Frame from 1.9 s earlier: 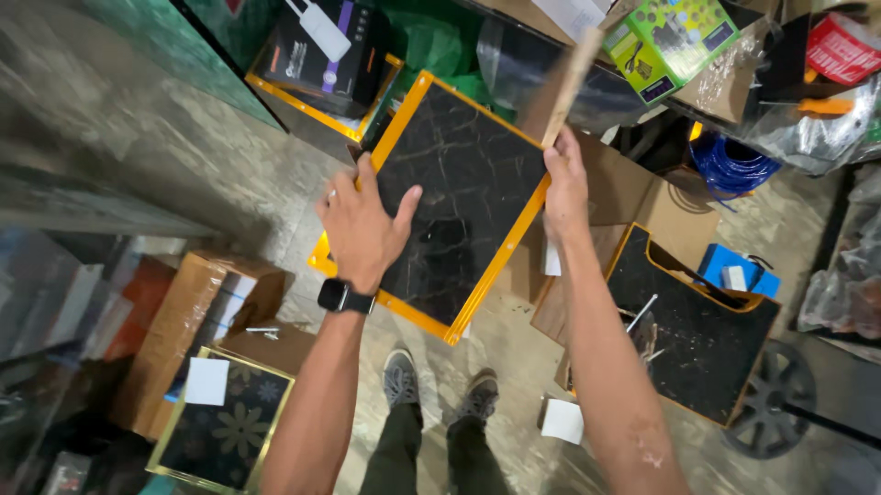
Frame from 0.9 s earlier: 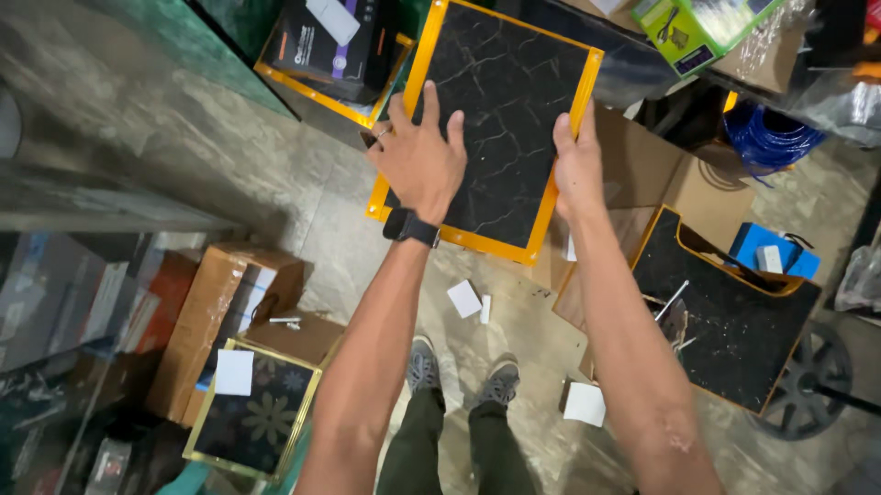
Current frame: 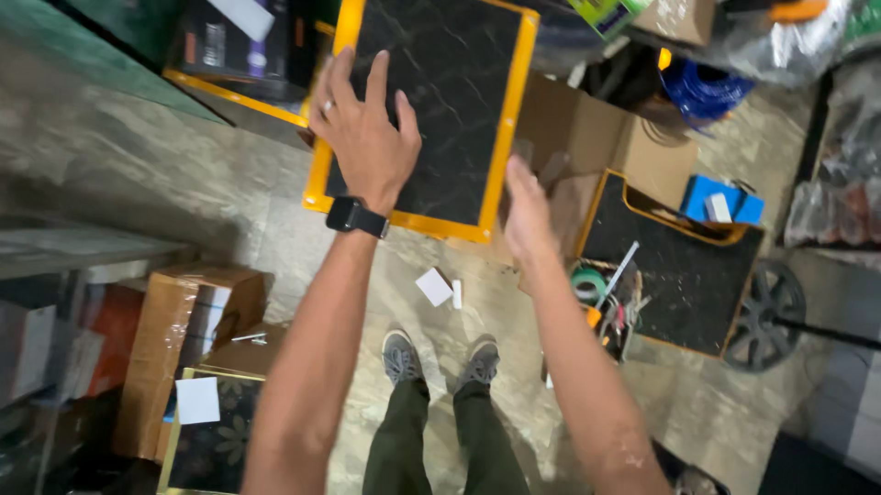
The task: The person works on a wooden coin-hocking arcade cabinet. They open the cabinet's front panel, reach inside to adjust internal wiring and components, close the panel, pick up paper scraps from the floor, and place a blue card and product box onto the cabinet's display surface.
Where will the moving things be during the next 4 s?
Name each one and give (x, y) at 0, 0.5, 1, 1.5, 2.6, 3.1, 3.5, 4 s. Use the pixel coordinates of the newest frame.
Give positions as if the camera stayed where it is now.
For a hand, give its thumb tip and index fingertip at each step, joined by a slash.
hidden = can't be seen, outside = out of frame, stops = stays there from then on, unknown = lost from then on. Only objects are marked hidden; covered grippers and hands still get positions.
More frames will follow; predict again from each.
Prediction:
black marble-patterned cabinet with orange trim: (424, 110) (412, 132) stops
small cardboard box of tools: (603, 305) (615, 317) (635, 302) (668, 293) (645, 303) stops
small plain white carton: (530, 213) (530, 213) (530, 213) (530, 213) (517, 213) (489, 233) (483, 299) (477, 336)
clear plastic wrapper: hidden (508, 158) (508, 158) (508, 158) (484, 197) (471, 230) (449, 262) hidden
left hand: (400, 94)/(383, 50) (562, 271)/(557, 244) (611, 306)/(581, 274) (547, 260)/(545, 250) (484, 212)/(484, 205) (470, 235)/(465, 230) (451, 269)/(440, 256) (447, 310)/(451, 292)
right hand: (509, 158)/(501, 143) (630, 275)/(647, 264) (635, 303)/(635, 296) (649, 287)/(673, 277) (517, 199)/(536, 196) (486, 222)/(504, 210) (488, 300)/(487, 284) (482, 335)/(492, 318)

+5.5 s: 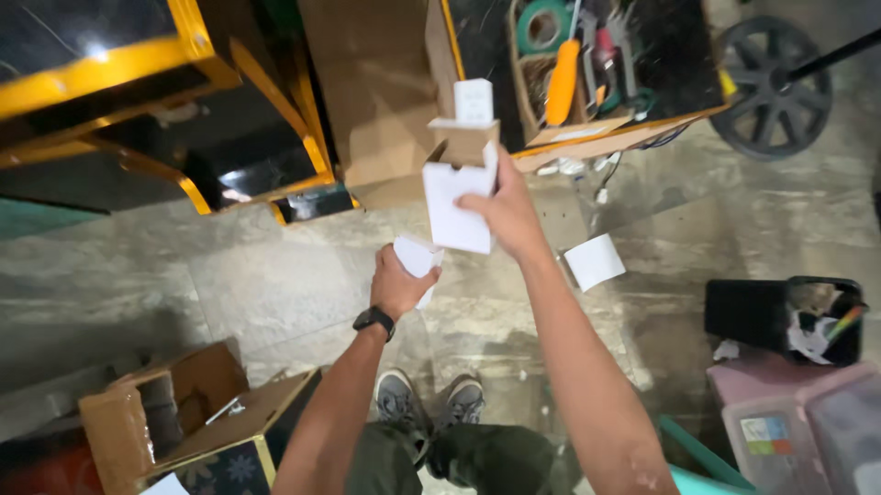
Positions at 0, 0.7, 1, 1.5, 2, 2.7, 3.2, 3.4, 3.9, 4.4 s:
small plain white carton: (460, 199) (546, 313) (626, 309) (735, 351) (811, 348) (793, 333) stops
small white paper scrap: (414, 256) (517, 275) (627, 273) hidden hidden hidden hidden hidden hidden hidden
square white paper sheet: (595, 261) (595, 261) (595, 261) (595, 261) (595, 261) (595, 261) (582, 265) (574, 271) (583, 254) (683, 237)
white power socket block: (474, 102) (448, 105) stops
left hand: (437, 268)/(395, 245) (534, 283)/(512, 264) (651, 267)/(629, 267) (793, 340)/(761, 292) (756, 314)/(734, 295) (611, 269)/(606, 256) (604, 225)/(596, 213) (600, 224)/(598, 212) (597, 187)/(603, 183) (697, 237)/(691, 239)
right hand: (458, 202)/(475, 140) (571, 304)/(562, 286) (675, 297)/(674, 277) (793, 342)/(822, 356) (839, 343)/outside (664, 301)/(672, 296) (573, 269)/(612, 251) (570, 278)/(602, 253) (603, 251)/(606, 249) (693, 266)/(695, 258)

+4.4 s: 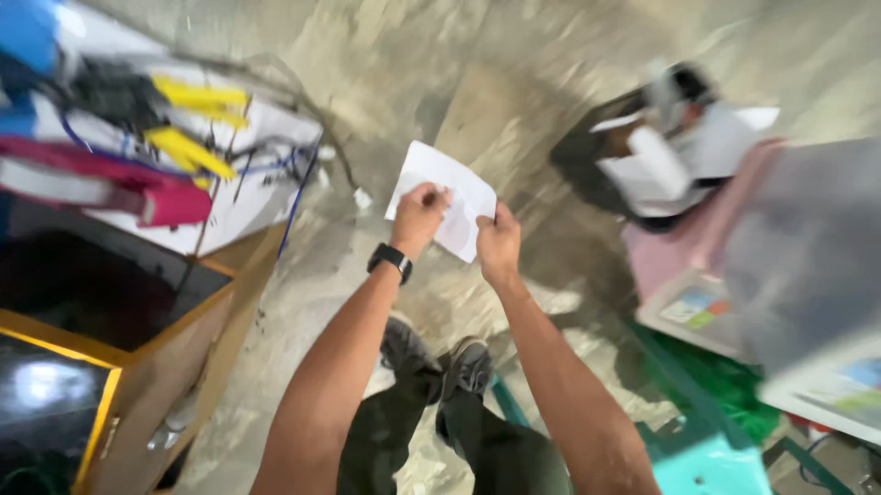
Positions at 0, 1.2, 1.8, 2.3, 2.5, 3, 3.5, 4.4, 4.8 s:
square white paper sheet: (443, 199) (682, 172) (662, 164) (648, 172) (648, 172) hidden hidden hidden hidden
left hand: (453, 192)/(452, 194) (645, 166)/(653, 140) (645, 178)/(649, 169) (500, 111)/(501, 56) (271, 177)/(229, 108) outside outside outside outside
right hand: (481, 218)/(479, 200) (631, 190)/(693, 142) (644, 179)/(663, 162) (530, 97)/(522, 75) (307, 140)/(293, 105) outside outside outside outside

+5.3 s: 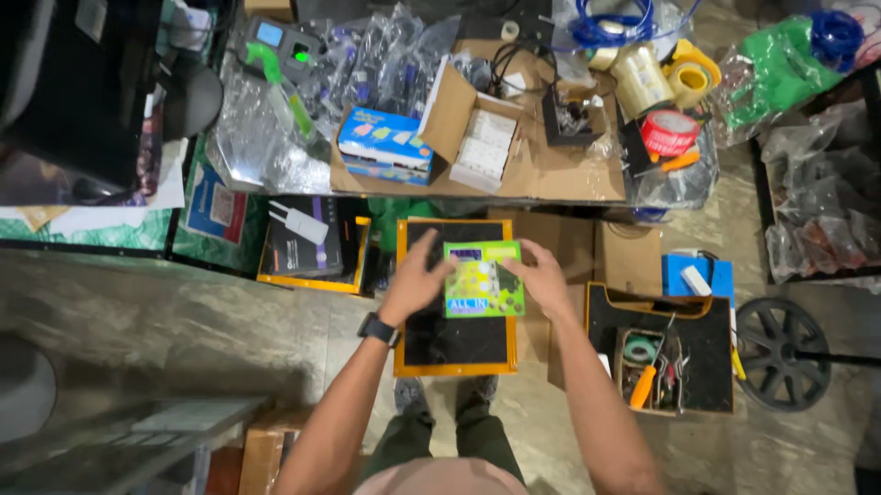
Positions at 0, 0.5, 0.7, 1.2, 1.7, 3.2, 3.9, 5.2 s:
green ALL IN product box: (483, 279) (469, 289) (464, 289) (459, 285) stops
white Comlink cardboard box: (483, 143) (483, 143) (483, 143) (483, 143) (483, 143) (511, 153) (505, 150) (504, 149)
left hand: (452, 260)/(431, 230) (459, 283)/(432, 231) (463, 282)/(436, 242) (451, 264)/(392, 244) (450, 261)/(393, 244) (478, 166)/(471, 139) (488, 180)/(488, 161) (485, 171)/(468, 148)
right hand: (505, 260)/(513, 238) (489, 264)/(505, 251) (483, 266)/(492, 255) (485, 260)/(516, 255) (485, 260)/(515, 256) (529, 145)/(545, 128) (544, 170)/(541, 155) (534, 160)/(536, 155)

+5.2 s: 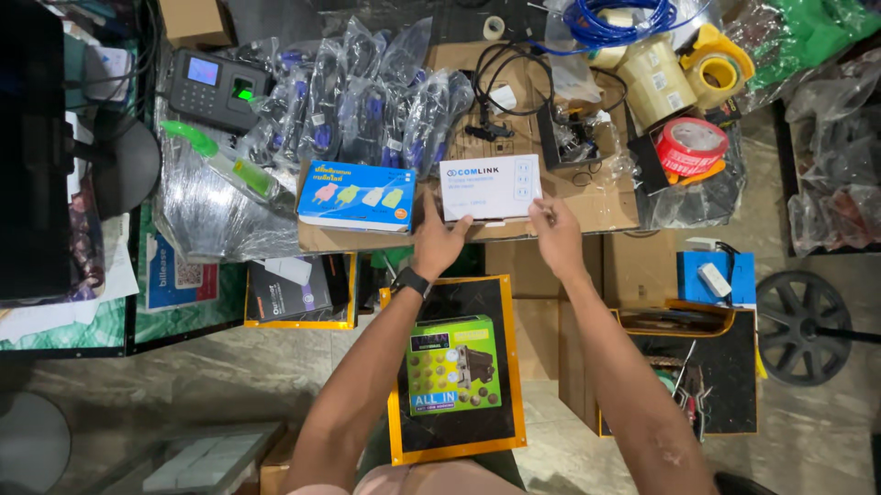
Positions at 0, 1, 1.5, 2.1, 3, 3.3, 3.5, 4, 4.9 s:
white Comlink cardboard box: (491, 188) (608, 356) (600, 370) (544, 364) (539, 378) stops
left hand: (471, 212)/(450, 184) (604, 347)/(611, 317) (587, 361)/(575, 324) (529, 386)/(524, 354) (567, 373)/(568, 351) (428, 294)/(431, 280) (361, 261)/(356, 246) (315, 226)/(302, 191) (334, 212)/(328, 189)
right hand: (527, 197)/(530, 187) (622, 379)/(615, 362) (616, 389)/(613, 378) (557, 383)/(557, 375) (570, 322)/(565, 303) (509, 278)/(507, 264) (450, 265)/(463, 232) (397, 219)/(391, 181) (388, 229)/(390, 203)

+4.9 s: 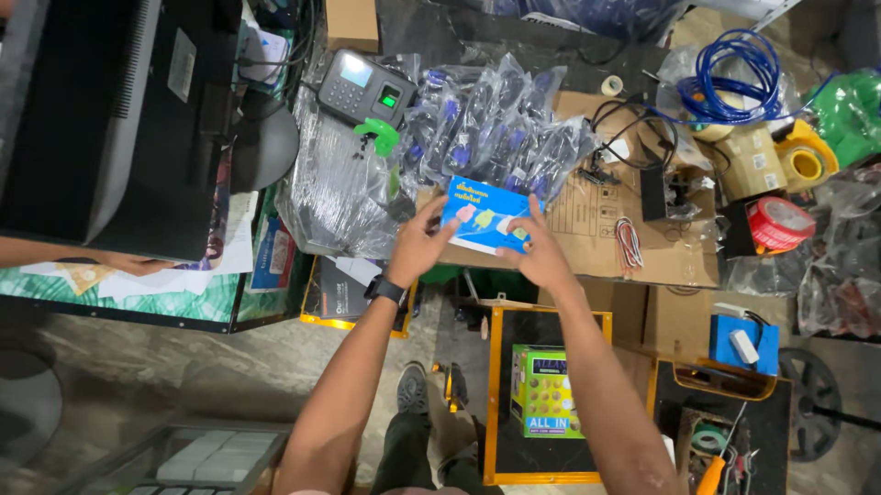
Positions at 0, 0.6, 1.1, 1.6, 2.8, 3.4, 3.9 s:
blue box with colorful plug pictures: (487, 216) (492, 214) (494, 213) (492, 215) (490, 216) (519, 214) (704, 321)
left hand: (453, 227)/(446, 203) (462, 239)/(451, 205) (477, 243)/(446, 198) (472, 251)/(439, 199) (461, 222)/(436, 199) (501, 220)/(489, 189) (696, 322)/(677, 264)
right hand: (497, 251)/(505, 228) (502, 250)/(506, 219) (501, 247)/(506, 215) (492, 257)/(499, 219) (498, 271)/(504, 222) (515, 263)/(550, 196) (664, 353)/(756, 306)

